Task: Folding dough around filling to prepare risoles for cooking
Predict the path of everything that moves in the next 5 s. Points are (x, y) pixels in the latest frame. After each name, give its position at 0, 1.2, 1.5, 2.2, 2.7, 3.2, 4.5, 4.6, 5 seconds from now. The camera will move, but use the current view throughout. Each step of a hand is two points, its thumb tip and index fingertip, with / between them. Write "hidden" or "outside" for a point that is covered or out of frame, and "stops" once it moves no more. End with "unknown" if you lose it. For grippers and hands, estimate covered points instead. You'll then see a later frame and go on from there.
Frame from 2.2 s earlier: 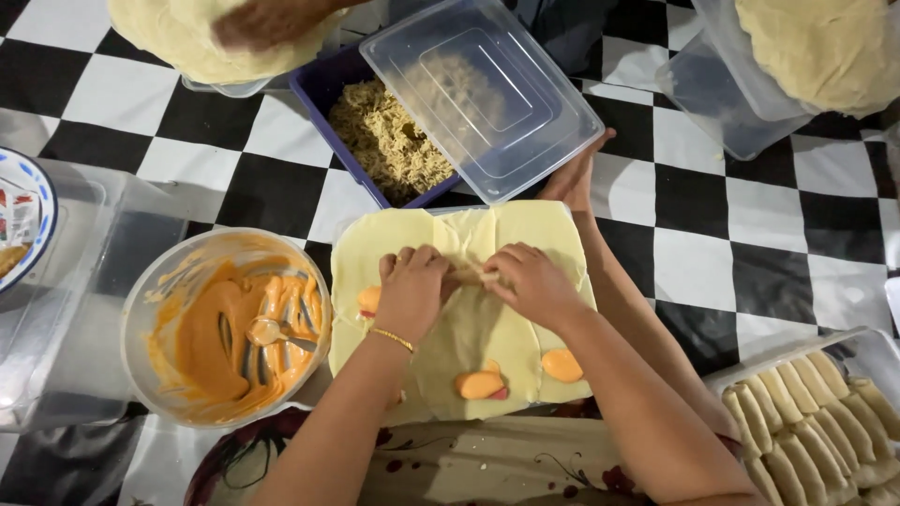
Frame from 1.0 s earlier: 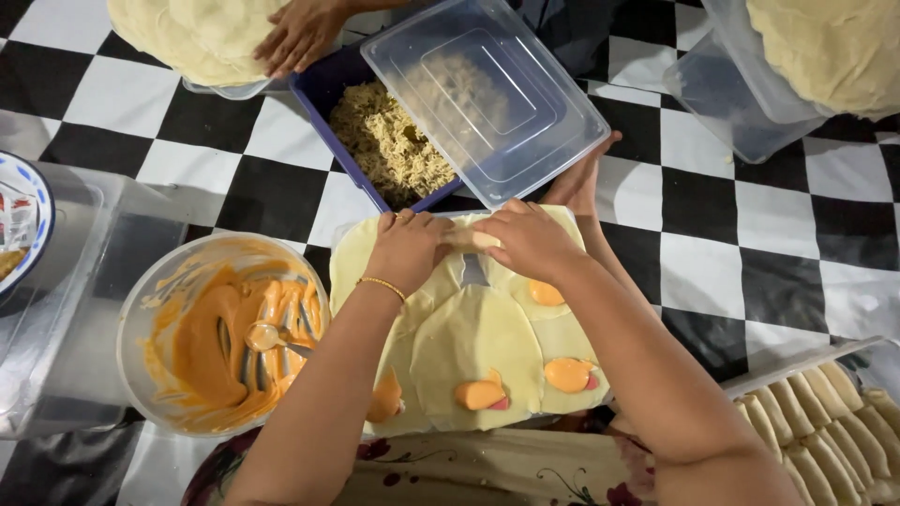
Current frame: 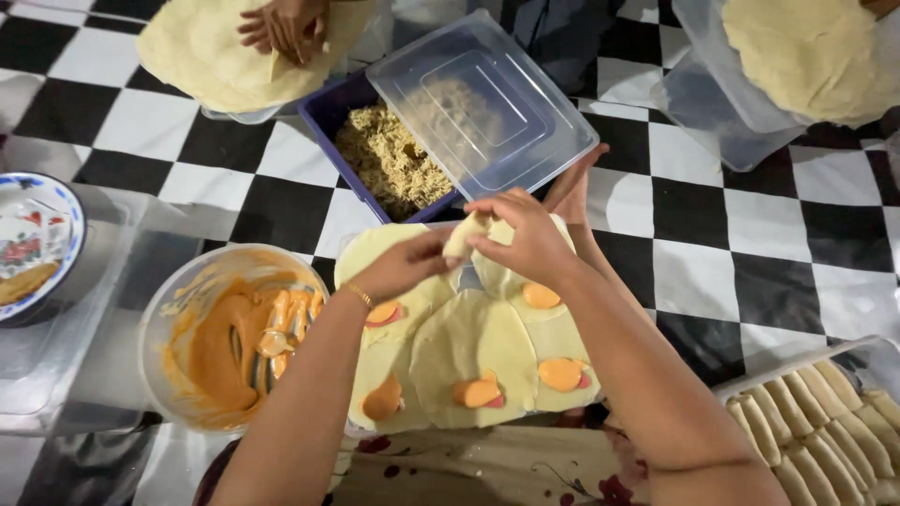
filled dough wrapper (risole): (465, 236) (579, 426) (686, 429) (736, 409) (749, 417) hidden hidden hidden hidden
filled dough wrapper (risole): (474, 357) (474, 357) (474, 357) (474, 357) (474, 357) (464, 373) (447, 384) (455, 390) (470, 383)
left hand: (452, 262)/(459, 234) (517, 433)/(569, 390) outside/(623, 441) (469, 463)/(480, 428) (438, 416)/(446, 400) (447, 455)/(441, 432) (403, 437)/(398, 430) (404, 431)/(399, 432) (439, 435)/(446, 426)
right hand: (466, 248)/(469, 213) (596, 479)/(602, 413) (682, 447)/(680, 410) (736, 426)/(755, 424) (750, 435)/(761, 419) (521, 447)/(526, 434) (467, 436)/(445, 423) (502, 417)/(485, 406) (526, 419)/(526, 415)

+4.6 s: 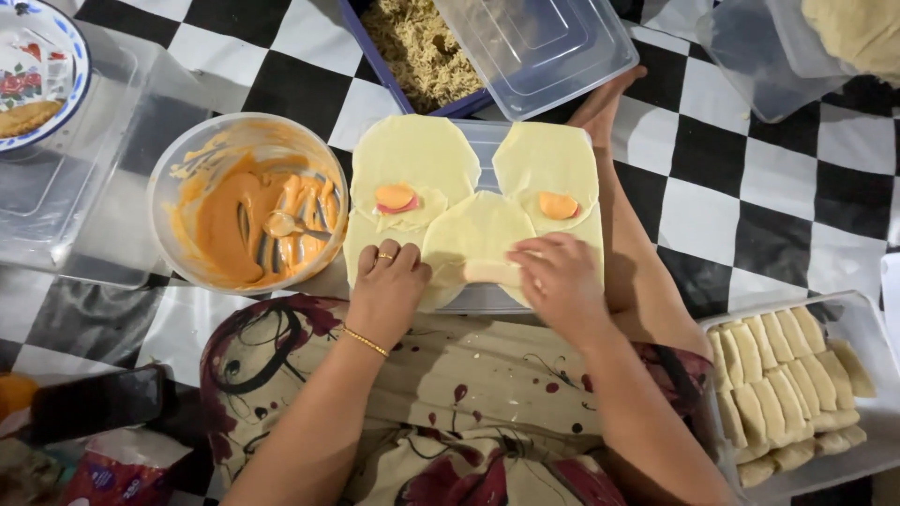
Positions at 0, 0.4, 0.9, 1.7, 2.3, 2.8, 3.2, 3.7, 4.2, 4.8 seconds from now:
filled dough wrapper (risole): (475, 250) (493, 247) (492, 244) (480, 241) (489, 238) (493, 233) (496, 222) (501, 211) (504, 184) (536, 177)
left hand: (423, 276)/(418, 277) (460, 279)/(467, 272) (482, 300)/(479, 289) (481, 306)/(482, 284) (474, 286)/(477, 263) (474, 261)/(470, 242) (471, 247)/(468, 229) (478, 234)/(479, 219) (476, 178)/(481, 175) (504, 212)/(513, 181)
right hand: (522, 274)/(506, 263) (541, 284)/(540, 281) (505, 278)/(499, 273) (487, 234)/(488, 224) (498, 281)/(499, 262) (508, 266)/(509, 249) (508, 254)/(513, 237) (515, 242)/(508, 224) (521, 188)/(517, 183) (520, 186)/(533, 153)

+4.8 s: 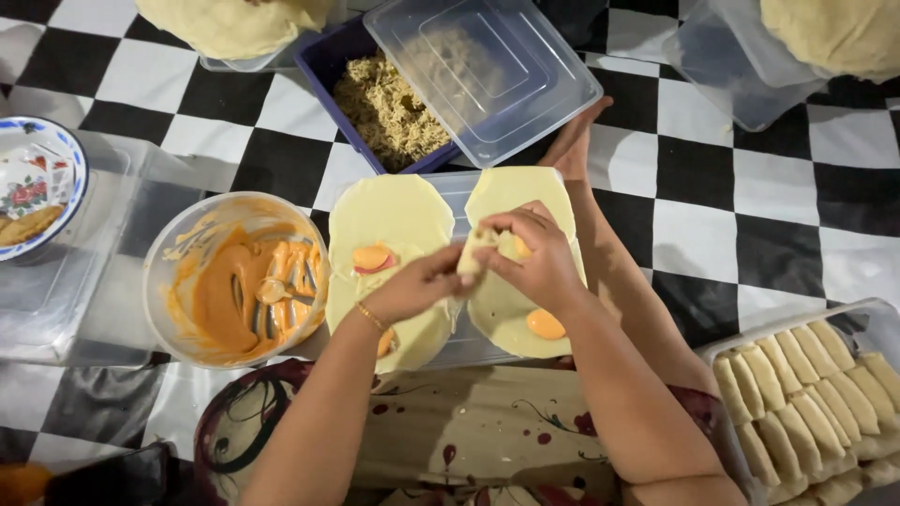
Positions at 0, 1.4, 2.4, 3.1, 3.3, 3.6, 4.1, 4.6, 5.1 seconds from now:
filled dough wrapper (risole): (475, 256) (761, 361) hidden hidden hidden hidden hidden hidden hidden
filled dough wrapper (risole): (520, 200) (520, 200) (520, 200) (514, 229) stops
left hand: (468, 279)/(476, 247) (491, 378)/(509, 353) (486, 317)/(488, 302) (500, 281)/(493, 278) (499, 263)/(492, 263) (494, 244)/(489, 245) (492, 243)/(486, 240) (493, 238)/(487, 231) (473, 246)/(469, 238)
right hand: (473, 258)/(482, 226) (757, 386)/(769, 389) (812, 319)/(834, 287) (551, 273)/(555, 273) (558, 262)/(558, 260) (555, 247)/(554, 243) (549, 252)/(544, 235) (552, 240)/(547, 233) (545, 247)/(528, 238)

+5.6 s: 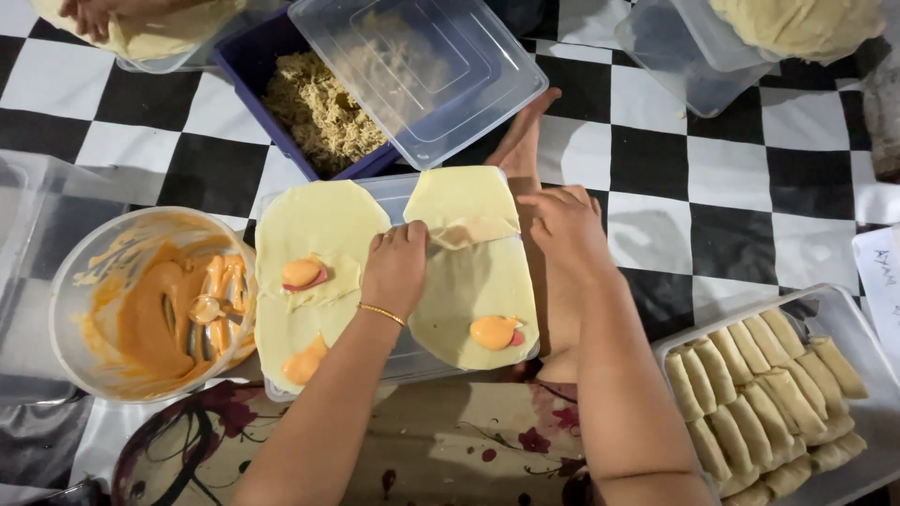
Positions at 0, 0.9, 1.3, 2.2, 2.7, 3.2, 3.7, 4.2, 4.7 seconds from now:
filled dough wrapper (risole): (463, 211) (471, 203) (469, 209) (445, 199) (464, 206) (464, 207) (456, 217) (466, 210) (468, 210)
left hand: (422, 244)/(422, 241) (486, 273)/(478, 231) (478, 260)/(471, 224) (459, 263)/(463, 236) (456, 257)/(451, 237) (459, 258)/(449, 238) (440, 205)/(427, 208) (441, 212)/(431, 204) (444, 218)/(431, 212)
right hand: (531, 226)/(518, 205) (516, 232)/(513, 226) (493, 241)/(491, 235) (445, 210)/(457, 211) (503, 204)/(499, 194) (483, 245)/(484, 225) (456, 205)/(462, 205) (507, 197)/(505, 190) (511, 222)/(510, 217)

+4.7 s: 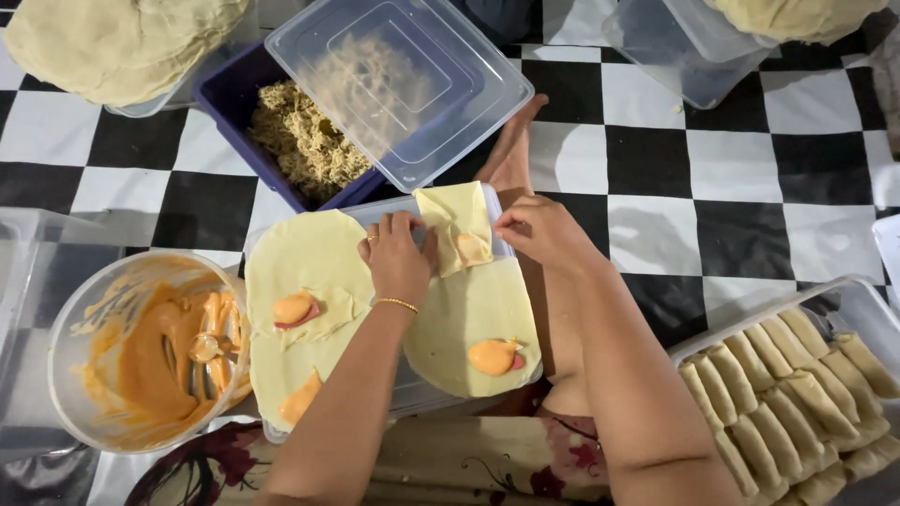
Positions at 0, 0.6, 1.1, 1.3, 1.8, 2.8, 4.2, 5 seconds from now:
left hand: (435, 236)/(421, 230) (464, 263)/(459, 246) (461, 270)/(452, 242) (456, 275)/(453, 245) (472, 280)/(467, 238) (462, 265)/(456, 246) (442, 227)/(440, 220) (442, 253)/(438, 238)
right hand: (501, 237)/(500, 231) (480, 263)/(483, 245) (478, 240)/(482, 224) (466, 224)/(473, 227) (489, 205)/(478, 197) (486, 269)/(483, 238) (479, 225)/(470, 217) (478, 249)/(467, 238)

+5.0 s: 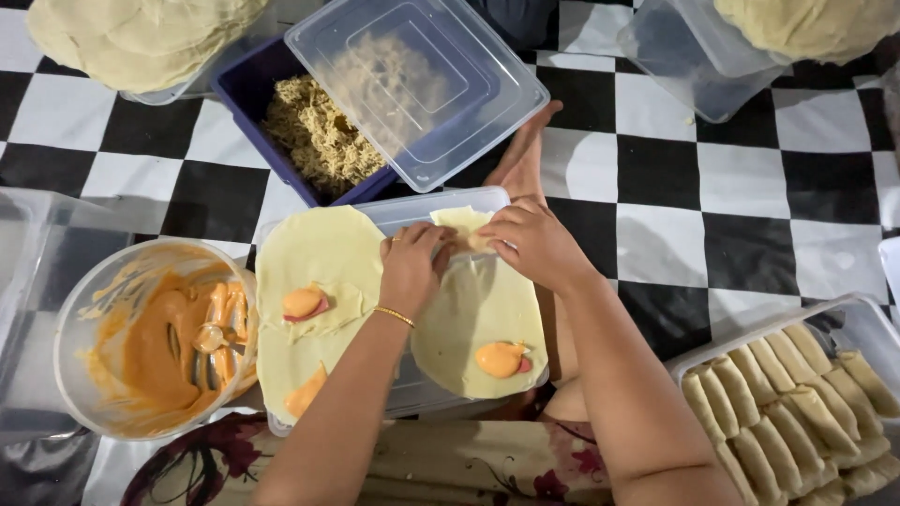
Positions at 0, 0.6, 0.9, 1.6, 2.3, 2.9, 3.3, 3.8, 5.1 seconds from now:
filled dough wrapper (risole): (464, 232) (471, 243) (472, 244) (468, 232) (469, 222) (470, 201) (475, 309) (520, 371) (802, 375)
left hand: (456, 251)/(452, 236) (459, 267)/(446, 238) (463, 262)/(445, 231) (457, 249)/(450, 226) (451, 236)/(443, 217) (448, 225)/(448, 193) (464, 341)/(495, 272) (478, 400)/(517, 335) (410, 383)/(418, 360)
right hand: (493, 248)/(483, 237) (523, 239)/(504, 240) (522, 234)/(494, 228) (498, 242)/(496, 232) (492, 231)/(490, 217) (486, 210)/(477, 173) (493, 312)/(484, 252) (511, 444)/(541, 336) (812, 396)/(806, 362)

